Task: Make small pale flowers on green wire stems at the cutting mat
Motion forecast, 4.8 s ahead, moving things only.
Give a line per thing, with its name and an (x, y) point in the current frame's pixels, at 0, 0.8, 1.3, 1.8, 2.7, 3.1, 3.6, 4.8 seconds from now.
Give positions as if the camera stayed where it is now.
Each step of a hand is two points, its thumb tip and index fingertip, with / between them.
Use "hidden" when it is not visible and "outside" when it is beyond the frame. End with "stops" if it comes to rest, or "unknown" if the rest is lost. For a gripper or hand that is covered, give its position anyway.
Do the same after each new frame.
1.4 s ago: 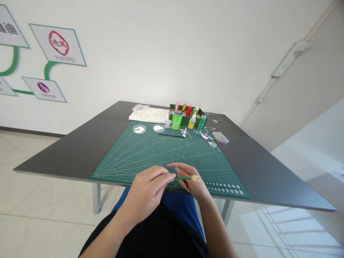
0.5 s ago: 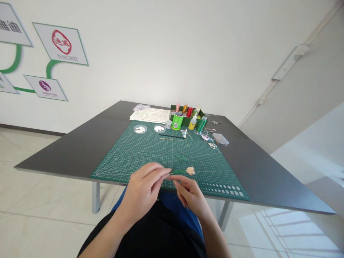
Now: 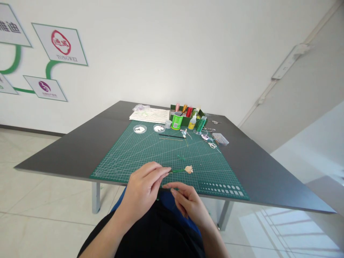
pale flower on green wire stem: (184, 170) (184, 169) (182, 167) (176, 161) (189, 170) (193, 174) (188, 170) (185, 167)
thin green thread: hidden hidden (176, 214) (181, 173) (187, 183) hidden hidden (170, 188)
left hand: (165, 174)/(172, 170) (163, 176)/(176, 170) (162, 173)/(175, 167) (157, 168)/(169, 163) (168, 175)/(181, 170) (170, 178)/(185, 173) (166, 175)/(180, 168) (166, 172)/(174, 168)
right hand: (170, 189)/(162, 189) (172, 193)/(163, 192) (187, 191)/(178, 184) (201, 185)/(194, 183) (205, 184)/(209, 169) (172, 199)/(177, 169) (175, 189)/(171, 173) (175, 222)/(160, 206)

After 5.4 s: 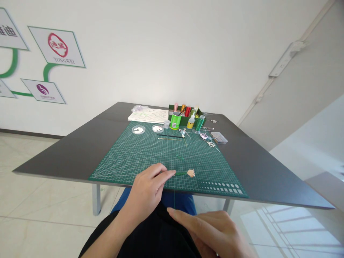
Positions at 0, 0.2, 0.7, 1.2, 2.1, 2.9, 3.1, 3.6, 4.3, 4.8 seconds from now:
pale flower on green wire stem: (187, 173) (188, 175) (190, 180) (192, 182) (191, 182) (188, 176) (187, 175) (185, 172) (183, 168) (181, 166)
thin green thread: (175, 193) (177, 188) (178, 173) (181, 163) (177, 162) hidden hidden hidden hidden (168, 185)
left hand: (164, 176)/(176, 173) (165, 178)/(177, 174) (164, 181)/(179, 178) (168, 182)/(181, 179) (166, 182)/(179, 179) (166, 178)/(175, 174) (166, 178)/(175, 175) (163, 177)/(175, 171) (160, 175)/(173, 167) (160, 174)/(172, 168)

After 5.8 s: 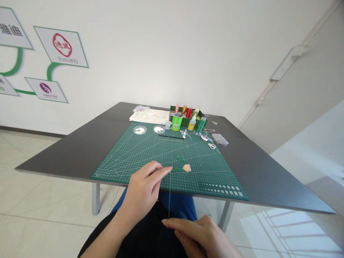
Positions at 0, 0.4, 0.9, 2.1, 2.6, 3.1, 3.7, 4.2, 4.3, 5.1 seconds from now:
pale flower on green wire stem: (183, 168) (184, 172) (188, 174) (191, 179) (191, 179) (189, 177) (188, 175) (189, 175) (189, 175) (187, 173)
thin green thread: (170, 196) (173, 195) hidden (177, 164) hidden hidden hidden hidden hidden (182, 180)
left hand: (160, 174)/(173, 169) (162, 175)/(174, 171) (163, 177)/(175, 174) (167, 180)/(180, 177) (168, 180)/(179, 178) (167, 178)/(176, 176) (167, 178)/(176, 173) (165, 179)/(178, 173) (165, 179)/(178, 174) (167, 176)/(178, 173)
right hand: (173, 233)/(159, 227) (182, 225)/(161, 221) (183, 188)/(165, 182) (180, 152)/(169, 153) (177, 154)/(168, 156) (176, 162)/(169, 165) (178, 177)/(170, 177) (178, 184)/(168, 181) (178, 186)/(169, 181) (194, 185)/(186, 186)

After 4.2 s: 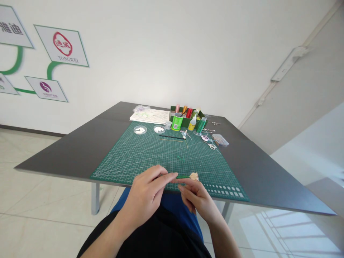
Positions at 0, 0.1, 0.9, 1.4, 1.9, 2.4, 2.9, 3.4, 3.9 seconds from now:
pale flower on green wire stem: (190, 176) (190, 176) (188, 174) (183, 168) (183, 168) (188, 173) (198, 184) (194, 179) (191, 174)
thin green thread: hidden hidden (183, 181) (184, 181) (191, 178) (183, 180) (178, 184) (173, 188) (174, 200)
left hand: (166, 180)/(179, 175) (166, 180)/(178, 175) (168, 177)/(179, 174) (165, 172)/(174, 169) (165, 172)/(175, 170) (168, 177)/(179, 173) (174, 185)/(187, 181) (172, 181)/(184, 179) (171, 177)/(182, 174)
right hand: (178, 185)/(168, 182) (178, 187)/(169, 181) (195, 186)/(186, 187) (200, 190)/(192, 193) (213, 186)/(207, 184) (220, 197)/(224, 180) (180, 200)/(186, 168) (179, 191)/(177, 169) (183, 189)/(176, 177)

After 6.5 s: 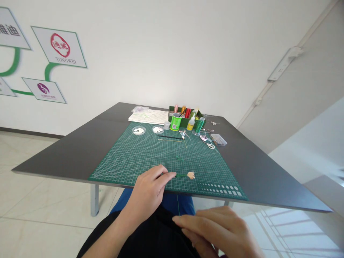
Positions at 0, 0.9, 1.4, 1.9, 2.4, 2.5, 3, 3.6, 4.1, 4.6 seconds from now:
pale flower on green wire stem: (187, 176) (194, 187) (195, 182) (194, 154) (196, 121) (193, 123) (184, 133) (172, 121) stops
thin green thread: (178, 199) (182, 168) (181, 162) hidden hidden hidden hidden (179, 130) (180, 131) hidden
left hand: (165, 178)/(177, 175) (171, 185)/(182, 184) (172, 181)/(182, 179) (173, 157)/(182, 155) (181, 123)/(188, 123) (181, 124)/(187, 123) (175, 134)/(179, 134) (171, 130)/(170, 126) stops
right hand: (187, 225)/(172, 215) (187, 151)/(178, 152) (181, 146)/(175, 148) (178, 138)/(173, 140) (184, 129)/(180, 132) (185, 131)/(181, 134) (183, 139)/(181, 141) (191, 132)/(187, 132) (189, 135)/(189, 135) (197, 133)/(197, 132)

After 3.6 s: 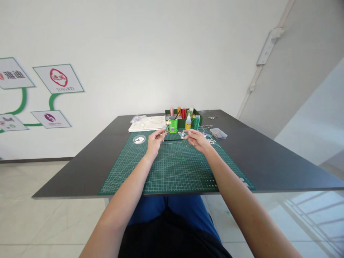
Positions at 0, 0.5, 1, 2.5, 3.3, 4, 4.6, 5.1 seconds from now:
pale flower on green wire stem: (167, 125) (168, 127) (169, 126) (176, 131) (175, 134) (174, 135) (176, 140) (180, 144)
left hand: (167, 134)/(166, 130) (168, 135)/(167, 131) (168, 134)/(167, 131) (169, 137)/(172, 134) (166, 139)/(171, 137) (166, 140)/(170, 138) (168, 144)/(173, 142) (171, 145)/(175, 145)
right hand: (186, 132)/(184, 132) (186, 135)/(186, 134) (194, 131)/(195, 130) (176, 144)/(171, 135) (174, 144)/(171, 145) (175, 145)/(171, 145) (177, 141)/(172, 142) (183, 134)/(179, 134)

